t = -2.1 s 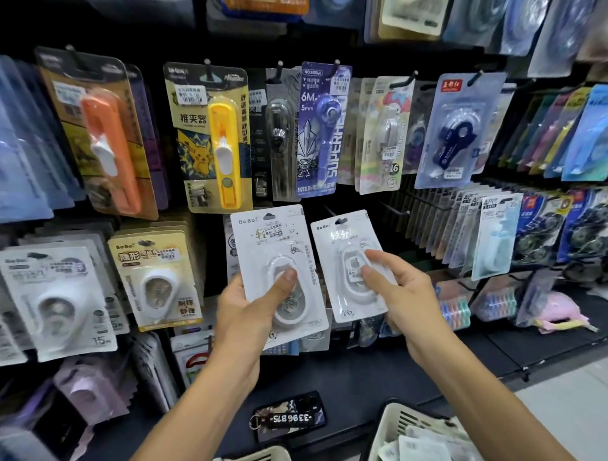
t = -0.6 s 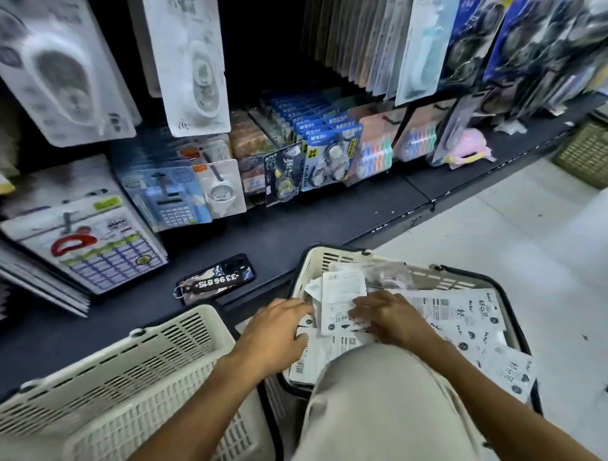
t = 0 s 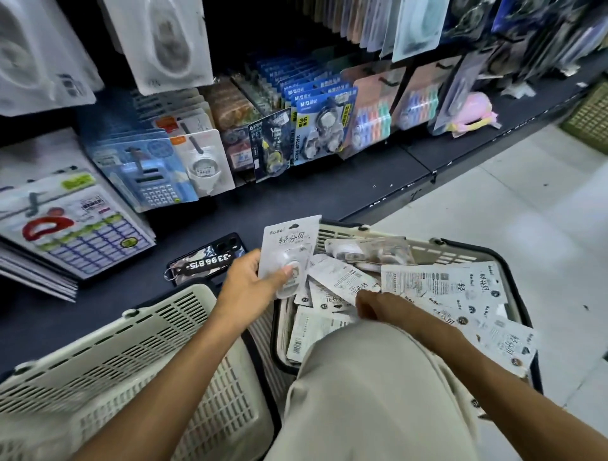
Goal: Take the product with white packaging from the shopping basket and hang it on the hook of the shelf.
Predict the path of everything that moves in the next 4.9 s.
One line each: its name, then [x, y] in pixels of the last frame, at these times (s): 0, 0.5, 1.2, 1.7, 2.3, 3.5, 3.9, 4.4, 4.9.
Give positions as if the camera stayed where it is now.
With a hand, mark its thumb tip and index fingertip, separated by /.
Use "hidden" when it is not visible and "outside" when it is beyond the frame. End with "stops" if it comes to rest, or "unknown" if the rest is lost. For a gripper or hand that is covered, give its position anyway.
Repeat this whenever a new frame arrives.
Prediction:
stack of white correction tape packs: [288, 255] [293, 288] [277, 262] [260, 281] [191, 206] [54, 139] [61, 135] [87, 104] [73, 80]
white correction tape pack: hidden hidden [335, 273] [325, 284] [217, 141] outside outside hidden hidden
left hand: [291, 270]/[291, 257] [315, 281]/[294, 247] [296, 249]/[278, 228] [295, 278]/[285, 231] [189, 169]/[166, 150] outside outside outside outside
right hand: [355, 325]/[360, 318] [327, 247]/[320, 239] [323, 226]/[320, 233] [284, 202]/[281, 208] [238, 177]/[237, 151] [193, 6]/outside [193, 29]/[224, 8] outside/[139, 16] [165, 2]/outside

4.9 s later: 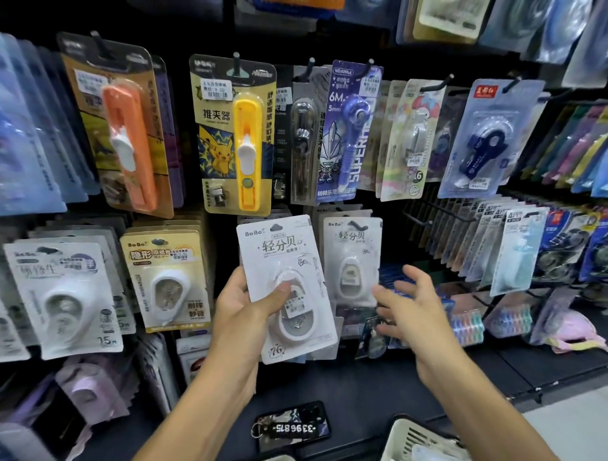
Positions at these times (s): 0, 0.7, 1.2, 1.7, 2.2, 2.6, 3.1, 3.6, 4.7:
stack of white correction tape packs: [286, 288] [366, 280] [333, 250] stops
stack of white correction tape packs: hidden hidden hidden hidden [380, 455] [395, 442] outside outside outside
left hand: [288, 287]/[280, 260] [295, 296]/[289, 252] outside/[381, 457] outside outside outside/[394, 456] outside/[359, 458] outside outside
right hand: [368, 281]/[390, 258] [372, 294]/[379, 263] outside outside outside outside outside outside/[418, 452] outside

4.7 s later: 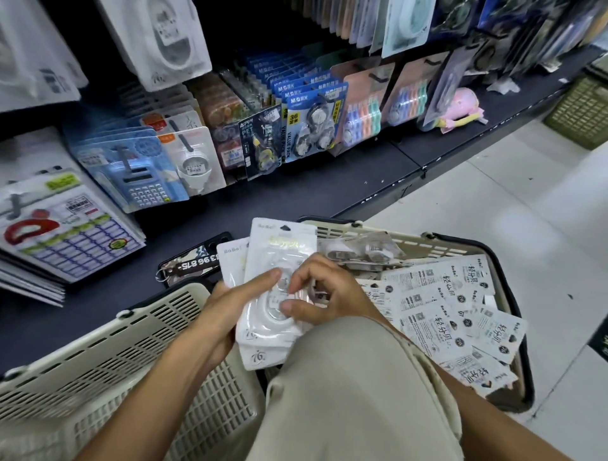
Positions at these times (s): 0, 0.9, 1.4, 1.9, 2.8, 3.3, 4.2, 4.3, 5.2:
stack of white correction tape packs: [274, 290] [238, 272] [160, 195] [91, 179] [59, 166] [68, 141] [39, 122] [44, 120] outside
white correction tape pack: hidden [273, 253] [218, 96] outside outside hidden hidden hidden hidden
left hand: [278, 275]/[280, 272] [267, 249]/[247, 227] [115, 157]/[110, 133] outside/[20, 113] outside outside outside outside outside
right hand: [289, 304]/[292, 291] [281, 248]/[266, 238] [193, 76]/[223, 82] outside outside outside/[21, 80] outside outside outside

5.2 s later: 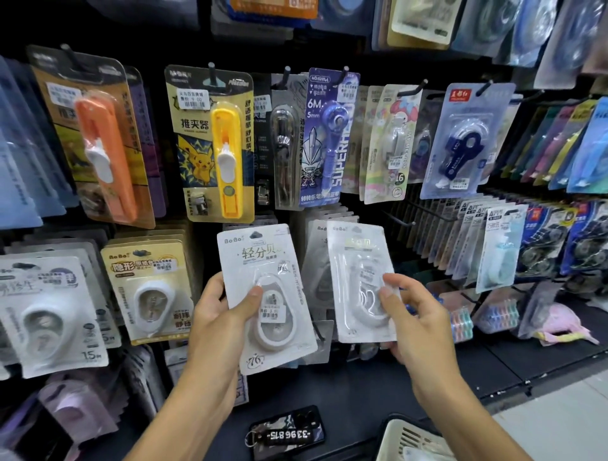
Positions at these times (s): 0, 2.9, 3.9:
stack of white correction tape packs: [267, 298] [335, 282] [335, 282]
left hand: [260, 289]/[256, 267] outside outside
right hand: [383, 286]/[382, 274] outside outside

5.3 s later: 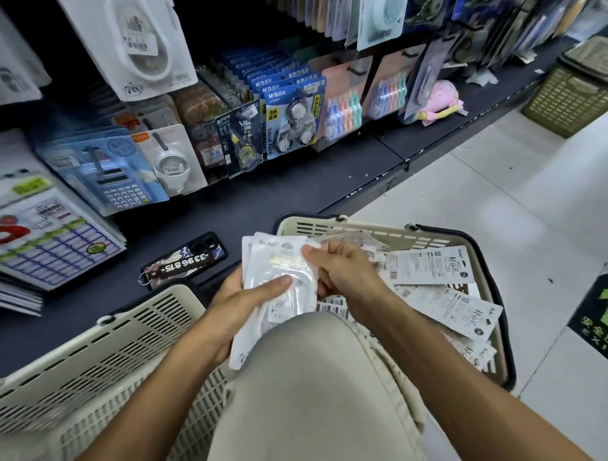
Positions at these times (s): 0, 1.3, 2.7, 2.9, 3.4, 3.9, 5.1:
stack of white correction tape packs: [275, 290] [297, 283] [107, 243] [90, 207] [30, 186] outside outside
white correction tape pack: hidden hidden [162, 168] [130, 95] outside outside hidden
left hand: [291, 274]/[286, 263] [307, 282]/[306, 263] [122, 195]/[118, 165] [47, 171]/[78, 136] outside/[11, 125] outside outside
right hand: [304, 249]/[316, 266] [359, 261]/[352, 257] [156, 161]/[175, 141] [143, 128]/[161, 100] outside outside/[21, 118] outside/[130, 22]

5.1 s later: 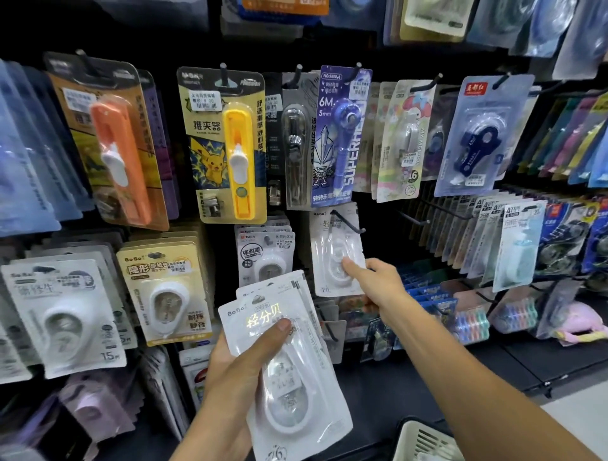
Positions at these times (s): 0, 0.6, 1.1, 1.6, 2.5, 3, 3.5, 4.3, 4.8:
stack of white correction tape packs: [285, 373] [294, 363] [289, 323] [270, 260] [345, 283] [362, 280] [348, 268] [346, 263] [319, 254]
white correction tape pack: [337, 250] [336, 234] [336, 234] hidden hidden hidden hidden hidden hidden
white correction tape pack: hidden [338, 317] [373, 281] [359, 243] hidden hidden hidden hidden hidden
left hand: [290, 337]/[277, 308] [313, 332]/[297, 295] [291, 312]/[272, 283] [306, 275]/[297, 255] [312, 280]/[307, 265] [292, 304]/[279, 254] [288, 308]/[279, 252] [293, 316]/[282, 258] unknown
right hand: [343, 258]/[350, 273] [364, 315]/[362, 308] [398, 277]/[391, 274] [345, 309]/[364, 273] [364, 286]/[374, 262] [381, 280]/[382, 263] [350, 225]/[352, 251] [345, 239]/[349, 258] unknown

